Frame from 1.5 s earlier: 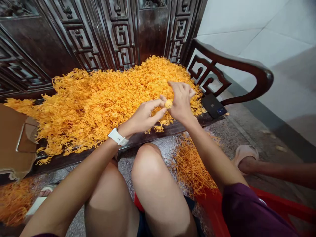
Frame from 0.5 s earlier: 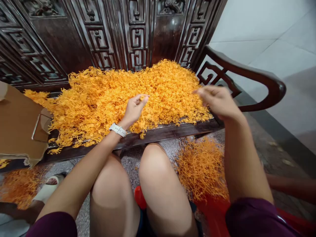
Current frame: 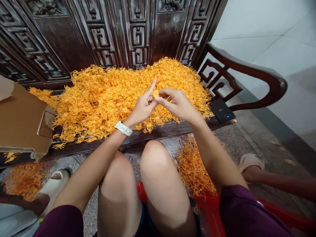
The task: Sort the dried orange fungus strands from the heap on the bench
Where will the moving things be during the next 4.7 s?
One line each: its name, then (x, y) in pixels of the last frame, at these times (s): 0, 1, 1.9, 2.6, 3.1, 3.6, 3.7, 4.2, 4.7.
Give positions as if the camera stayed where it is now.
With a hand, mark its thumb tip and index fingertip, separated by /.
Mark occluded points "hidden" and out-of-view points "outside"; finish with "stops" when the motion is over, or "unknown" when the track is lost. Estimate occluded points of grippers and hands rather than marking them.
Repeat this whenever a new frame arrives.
branched orange fungus strand: (156, 95) (143, 101) (159, 123) (143, 100) (160, 114) (142, 113) (139, 113) (147, 109) (150, 118)
left hand: (163, 99)/(161, 85) (139, 87)/(146, 83) (160, 109)/(156, 116) (145, 91)/(144, 96) (160, 103)/(158, 108) (141, 101)/(142, 105) (139, 100)/(139, 104) (152, 102)/(151, 106) (147, 106)/(152, 110)
right hand: (157, 99)/(157, 101) (158, 109)/(159, 106) (161, 129)/(169, 138) (174, 112)/(170, 110) (164, 107)/(166, 109) (158, 179)/(163, 184) (175, 227)/(183, 228) (160, 111)/(161, 113) (167, 191)/(173, 190)

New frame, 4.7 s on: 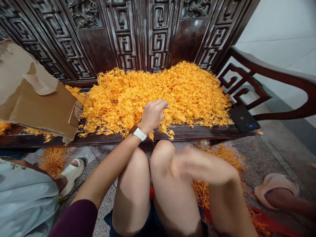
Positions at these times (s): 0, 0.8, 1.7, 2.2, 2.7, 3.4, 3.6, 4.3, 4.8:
branched orange fungus strand: (165, 118) hidden (167, 70) (150, 70) (155, 76) (211, 83) (186, 88) (163, 78) (173, 88)
left hand: (163, 107)/(168, 111) (171, 109)/(175, 112) (168, 72)/(169, 76) (151, 68)/(152, 73) (155, 74)/(158, 77) (192, 97)/(197, 82) (183, 92)/(188, 81) (171, 83)/(169, 83) (181, 92)/(177, 90)
right hand: (180, 182)/(185, 185) (193, 115)/(193, 111) (224, 104)/(219, 114) outside (186, 95)/(193, 91) (226, 81)/(220, 89) (199, 109)/(193, 111) (189, 95)/(190, 93) (195, 98)/(190, 108)

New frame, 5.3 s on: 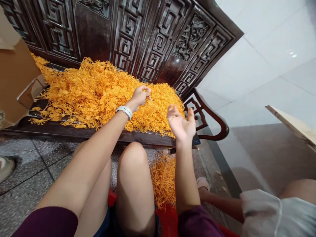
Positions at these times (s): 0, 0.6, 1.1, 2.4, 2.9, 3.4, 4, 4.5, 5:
branched orange fungus strand: (148, 93) (147, 91) (138, 87) (163, 90) (159, 85) (159, 92) (158, 101) (161, 94) (160, 106)
left hand: (151, 91)/(150, 93) (150, 91)/(149, 92) (141, 83)/(138, 86) (172, 85)/(167, 88) (166, 80)/(161, 84) unknown
right hand: (187, 109)/(175, 113) (156, 119)/(157, 125) (168, 124)/(158, 131) (170, 132)/(169, 139) (164, 124)/(165, 130) (178, 113)/(172, 119) (158, 99)/(159, 95) (166, 106)/(165, 108) (161, 109)/(161, 110)

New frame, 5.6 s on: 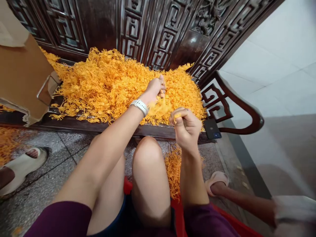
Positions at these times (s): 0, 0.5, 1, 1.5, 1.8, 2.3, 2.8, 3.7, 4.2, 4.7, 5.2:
branched orange fungus strand: (163, 94) (154, 80) (175, 93) (151, 78) (159, 84) (163, 88) (148, 81) (145, 80) (153, 73) (162, 81) (151, 78)
left hand: (162, 70)/(160, 82) (162, 72)/(154, 79) (177, 96)/(176, 94) (158, 82)/(155, 85) (166, 89)/(164, 92) (166, 93)/(165, 97) (152, 85)/(149, 89) (150, 82)/(147, 85) (158, 70)/(156, 74) (169, 73)/(167, 77) (156, 67)/(154, 72)
right hand: (175, 120)/(171, 126) (186, 100)/(184, 101) (183, 87)/(184, 94) (201, 118)/(180, 121) (190, 95)/(191, 93) (181, 101)/(179, 103) (183, 151)/(175, 155) (158, 176)/(162, 181) (175, 111)/(170, 109) (181, 104)/(174, 110) (193, 106)/(177, 106)

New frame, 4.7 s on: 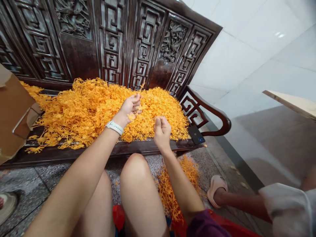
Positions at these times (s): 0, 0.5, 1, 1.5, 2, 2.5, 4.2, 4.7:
branched orange fungus strand: (138, 100) (128, 98) (142, 103) (135, 100) (147, 108) (130, 98) (160, 114) (156, 111)
left hand: (142, 93)/(141, 96) (131, 89)/(129, 93) (146, 99)/(144, 100) (141, 94)/(137, 98) (155, 98)/(150, 99) (133, 92)/(132, 90) (162, 116)/(155, 103) (158, 107)/(153, 98)
right hand: (155, 117)/(152, 122) (163, 118)/(152, 120) (144, 133)/(142, 137) (168, 115)/(156, 124) (145, 170)/(146, 175) (157, 120)/(158, 120) unknown

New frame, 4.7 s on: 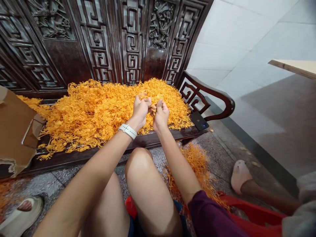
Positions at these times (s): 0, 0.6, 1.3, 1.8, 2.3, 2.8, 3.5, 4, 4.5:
branched orange fungus strand: (151, 104) (159, 100) (128, 98) (135, 96) (130, 100) (120, 99) (160, 119) (225, 138) hidden
left hand: (152, 100)/(146, 91) (158, 105)/(158, 98) (132, 95)/(129, 94) (142, 103)/(140, 95) (133, 95)/(130, 93) (122, 95)/(119, 94) (162, 109)/(169, 112) (170, 122)/(172, 115) (111, 100)/(111, 97)
right hand: (161, 97)/(157, 106) (158, 105)/(158, 112) (174, 103)/(167, 111) (145, 114)/(147, 119) (141, 116)/(143, 112) (133, 205)/(138, 199) (159, 125)/(169, 113) (232, 139)/(226, 142) (178, 163)/(180, 167)

